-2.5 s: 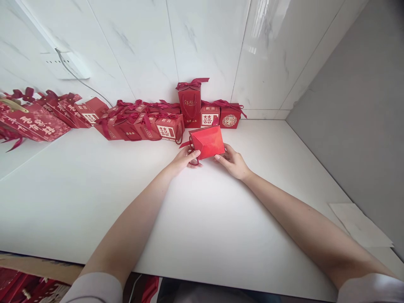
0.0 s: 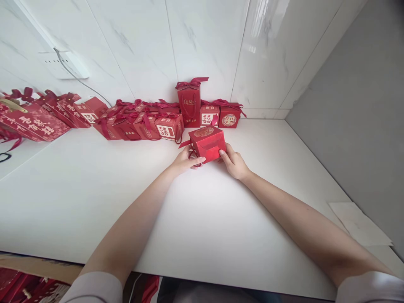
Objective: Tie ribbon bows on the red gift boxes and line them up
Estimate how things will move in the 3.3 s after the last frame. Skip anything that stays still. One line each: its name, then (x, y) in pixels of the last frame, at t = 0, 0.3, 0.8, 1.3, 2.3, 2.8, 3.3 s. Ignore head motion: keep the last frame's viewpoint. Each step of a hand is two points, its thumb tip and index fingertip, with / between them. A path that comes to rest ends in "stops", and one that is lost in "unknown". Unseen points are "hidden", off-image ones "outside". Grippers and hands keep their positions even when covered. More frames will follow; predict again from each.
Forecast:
red gift box with round gold emblem: (208, 144) (208, 144) (207, 144) (209, 146) (206, 153) (199, 158) (196, 159)
left hand: (205, 158)/(200, 149) (205, 158)/(200, 149) (205, 159)/(200, 148) (202, 163)/(193, 134) (191, 153)/(196, 136) (176, 146)/(181, 138) (203, 137)/(187, 137)
right hand: (220, 151)/(216, 145) (221, 151)/(217, 145) (220, 151)/(218, 142) (219, 152)/(216, 144) (222, 156)/(218, 139) (227, 149)/(221, 143) (218, 154)/(211, 158)

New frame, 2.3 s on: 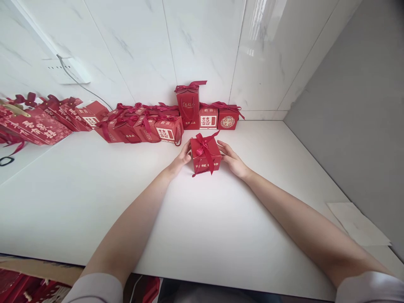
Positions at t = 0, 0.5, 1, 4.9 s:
red gift box with round gold emblem: (205, 155) (198, 160) (195, 161) outside
left hand: (191, 155)/(195, 138) (176, 149)/(181, 140) (202, 139)/(187, 140) outside
right hand: (220, 158)/(216, 141) (225, 151)/(220, 145) (217, 156)/(210, 160) (223, 168)/(222, 170)

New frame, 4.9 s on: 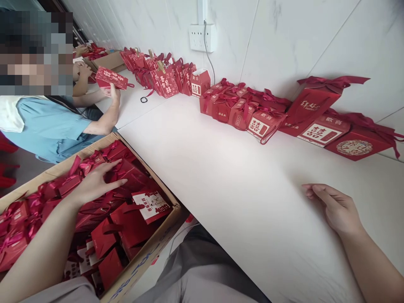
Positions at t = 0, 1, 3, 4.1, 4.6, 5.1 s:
red gift box with round gold emblem: (128, 177) (128, 177) (136, 176) hidden (42, 269) hidden
left hand: (127, 179)/(120, 160) (135, 179)/(130, 166) (139, 185)/(133, 165) unknown

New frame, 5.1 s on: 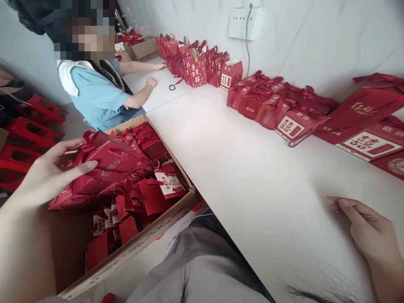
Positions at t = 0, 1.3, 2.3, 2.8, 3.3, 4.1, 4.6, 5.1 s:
red gift box with round gold emblem: hidden (254, 188) (139, 160) (156, 158) hidden hidden hidden hidden
red gift box with double-happiness label: (295, 125) (295, 125) (295, 125) (295, 125) (295, 125) (298, 116) (310, 130) (321, 173)
right hand: (338, 201)/(332, 201) (338, 189)/(320, 188) (334, 198)/(324, 197) (333, 198)/(324, 197) (333, 196)/(322, 195) (338, 188)/(320, 187) (355, 187)/(332, 187) outside/(368, 175)

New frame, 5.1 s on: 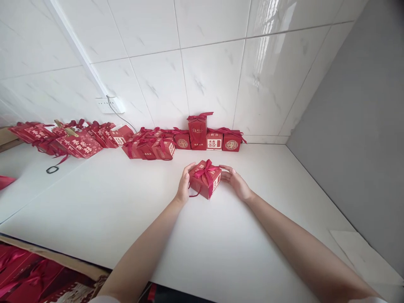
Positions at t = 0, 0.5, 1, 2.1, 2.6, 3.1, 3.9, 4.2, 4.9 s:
red gift box with double-happiness label: (206, 179) (205, 195) (206, 196) (203, 199) (202, 199) (203, 197) (202, 196) (202, 202) (202, 202)
left hand: (188, 172)/(194, 163) (194, 178)/(199, 179) (198, 187)/(195, 190) (202, 186)/(198, 193) (204, 188)/(197, 194) (200, 182)/(201, 190) (204, 191)/(201, 193) (201, 186)/(203, 193) (187, 175)/(181, 180)
right hand: (233, 168)/(220, 167) (223, 172)/(218, 184) (218, 180)/(219, 183) (224, 203)/(219, 205) (235, 224)/(229, 226) (216, 256)/(186, 220) (197, 229)/(195, 235) (229, 286)/(217, 288) (214, 179)/(211, 184)

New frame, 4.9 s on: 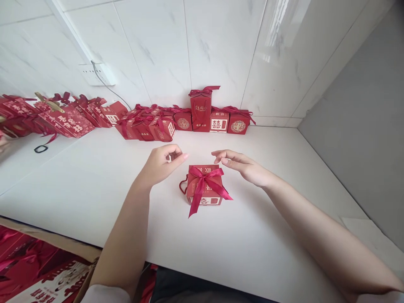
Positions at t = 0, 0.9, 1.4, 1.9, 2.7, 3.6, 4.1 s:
red gift box with double-happiness label: (205, 185) (211, 177) (212, 180) (213, 181) (213, 187) stops
left hand: (188, 155)/(181, 161) (204, 182)/(198, 190) (199, 181)/(196, 190) (197, 183)/(192, 193) (210, 168)/(211, 165) (200, 200)/(190, 204) (195, 205)/(183, 205)
right hand: (220, 160)/(216, 166) (221, 172)/(222, 179) (225, 167)/(227, 177) (225, 172)/(230, 179) (223, 169)/(219, 187) (227, 178)/(232, 183) (226, 177)/(235, 183)

